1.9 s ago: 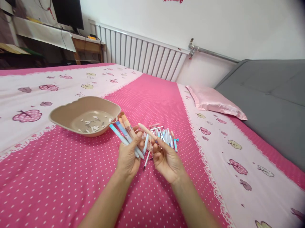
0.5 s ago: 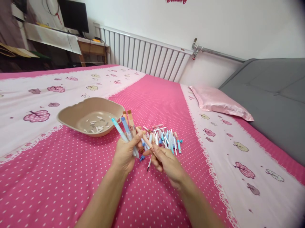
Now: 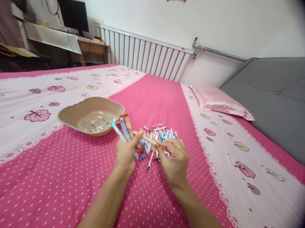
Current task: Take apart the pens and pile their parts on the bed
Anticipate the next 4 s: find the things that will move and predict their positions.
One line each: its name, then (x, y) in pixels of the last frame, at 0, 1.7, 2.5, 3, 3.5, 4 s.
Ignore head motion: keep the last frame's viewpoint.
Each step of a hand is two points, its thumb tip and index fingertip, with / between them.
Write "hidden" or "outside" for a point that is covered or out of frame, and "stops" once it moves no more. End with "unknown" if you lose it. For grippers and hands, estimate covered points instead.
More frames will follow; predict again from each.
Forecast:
peach pen with brown cap: (147, 139) (138, 148) (149, 154) stops
peach pen with brown cap: (129, 124) (130, 124) (147, 127) (171, 137) (157, 132) (146, 138)
peach pen with brown cap: (125, 122) (128, 121) (143, 126) (164, 132) (132, 126) (135, 122)
pale blue pen with dark blue cap: (126, 131) (126, 131) (140, 134) (150, 142) (133, 135) (134, 132)
peach pen with brown cap: hidden hidden (139, 122) (156, 129) hidden hidden
pale blue pen with turquoise cap: (119, 133) (121, 133) (132, 134) (145, 137) (130, 136) (128, 132)
left hand: (145, 131)/(139, 136) (140, 135)/(136, 136) (154, 137)/(150, 141) (168, 152)/(167, 142) (149, 135)/(147, 131) (150, 134)/(150, 135)
right hand: (159, 146)/(157, 143) (175, 140)/(173, 145) (164, 138)/(162, 131) (162, 140)/(162, 141) (162, 141)/(163, 138) (154, 145)/(152, 155)

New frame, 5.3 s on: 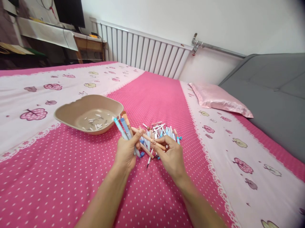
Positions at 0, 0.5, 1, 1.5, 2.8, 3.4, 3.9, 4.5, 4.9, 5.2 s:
peach pen with brown cap: (148, 138) (144, 135) (132, 131) (147, 151) hidden hidden (144, 171) stops
peach pen with brown cap: (127, 121) (130, 118) (117, 119) (147, 124) (149, 124) (166, 135) (144, 135) (143, 137) (145, 135) (147, 137)
pale blue pen with dark blue cap: (127, 130) (128, 129) (117, 128) (142, 134) (142, 134) (137, 129) (129, 132) (130, 131) (131, 128) (128, 129)
peach pen with brown cap: hidden hidden hidden (142, 121) (146, 123) (139, 116) (126, 118) (126, 118) (128, 113) (123, 119)
pale blue pen with turquoise cap: (122, 130) (123, 127) (111, 129) (135, 130) (138, 129) (133, 127) (124, 130) (123, 129) (125, 126) (120, 128)
left hand: (146, 130)/(141, 133) (146, 130)/(144, 127) (136, 127)/(130, 129) (157, 139)/(152, 143) (155, 139)/(155, 137) (148, 134)/(146, 132) (144, 128)/(143, 126) (146, 130)/(138, 139) (145, 131)/(144, 125) (146, 130)/(139, 134)
right hand: (154, 144)/(154, 142) (153, 140)/(144, 149) (160, 141)/(157, 136) (159, 143)/(154, 139) (157, 138)/(155, 133) (171, 130)/(170, 135) (153, 142)/(152, 140) (150, 145)/(148, 152) (153, 143)/(150, 153) (156, 143)/(152, 140)

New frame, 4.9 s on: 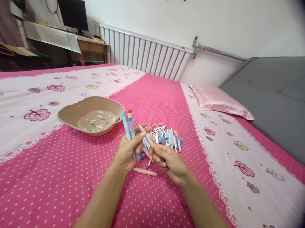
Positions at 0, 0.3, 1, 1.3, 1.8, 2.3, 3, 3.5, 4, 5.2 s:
peach pen with brown cap: (147, 137) (148, 139) (149, 137) (142, 134) (154, 149) (143, 143) hidden hidden hidden hidden
pale blue pen with dark blue cap: (132, 130) (130, 130) (132, 129) (125, 129) (140, 134) (127, 129) (141, 132) (160, 142) (156, 131) (147, 137)
peach pen with brown cap: (130, 115) (125, 120) (131, 115) (120, 121) (138, 124) (125, 119) (139, 124) (160, 135) (134, 127) (129, 124)
pale blue pen with turquoise cap: (127, 128) (122, 130) (126, 127) (116, 127) (133, 131) (121, 127) (135, 130) (152, 143) (129, 130) (126, 128)
left hand: (147, 133)/(146, 127) (148, 132)/(140, 136) (148, 132)/(145, 125) (139, 128)/(135, 131) (151, 135)/(148, 135) (141, 132)/(138, 138) (153, 136)/(148, 133) (166, 153)/(164, 151) (144, 133)/(144, 131) (145, 130)/(142, 127)
right hand: (154, 144)/(151, 155) (157, 145)/(154, 142) (154, 145)/(154, 147) (161, 143)/(161, 144) (162, 140)/(158, 143) (165, 141)/(163, 147) (163, 137)/(162, 134) (158, 142)/(157, 143) (167, 136)/(168, 138) (152, 145)/(149, 153)

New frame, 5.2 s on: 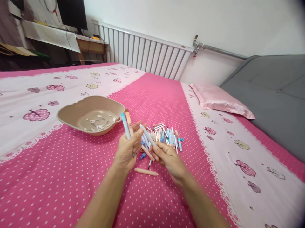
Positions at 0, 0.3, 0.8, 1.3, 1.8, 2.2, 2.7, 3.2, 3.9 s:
pale blue pen with dark blue cap: (148, 136) (148, 137) (151, 139) (156, 136) (140, 132) (149, 151) hidden hidden hidden
peach pen with brown cap: (130, 124) (131, 123) (131, 126) (137, 123) (123, 123) (146, 128) (139, 129) (164, 136) (147, 134)
pale blue pen with turquoise cap: (126, 127) (127, 127) (127, 128) (131, 126) (119, 127) (141, 132) (135, 132) (158, 137) (133, 124)
left hand: (146, 130)/(143, 127) (148, 132)/(144, 128) (147, 130)/(137, 138) (149, 132)/(146, 132) (134, 127)/(128, 133) (156, 138)/(153, 140) (150, 136)/(145, 138) (158, 147)/(162, 132) (146, 129)/(149, 125)
right hand: (152, 145)/(150, 153) (154, 145)/(150, 151) (163, 142)/(157, 136) (162, 142)/(158, 136) (173, 140)/(167, 135) (175, 139)/(166, 136) (174, 137)/(174, 128) (158, 141)/(158, 141) (159, 141)/(156, 138)

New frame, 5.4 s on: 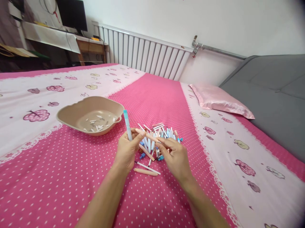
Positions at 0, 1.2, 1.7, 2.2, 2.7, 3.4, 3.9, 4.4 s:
peach pen with brown cap: (149, 136) (142, 134) (146, 137) hidden hidden hidden hidden hidden
pale blue pen with turquoise cap: (128, 126) (125, 126) (137, 130) (156, 140) (151, 136) (149, 139) (155, 136) (148, 134)
left hand: (147, 132)/(142, 134) (142, 130)/(138, 134) (150, 137)/(148, 135) (157, 150)/(158, 152) (147, 134)/(147, 130) (148, 132)/(146, 136) (150, 134)/(147, 126) (138, 127)/(135, 134)
right hand: (158, 143)/(154, 138) (170, 139)/(168, 132) (165, 139)/(164, 141) (163, 139)/(162, 133) (161, 142)/(165, 144) (157, 144)/(158, 154) (162, 140)/(157, 137) (172, 137)/(169, 132)

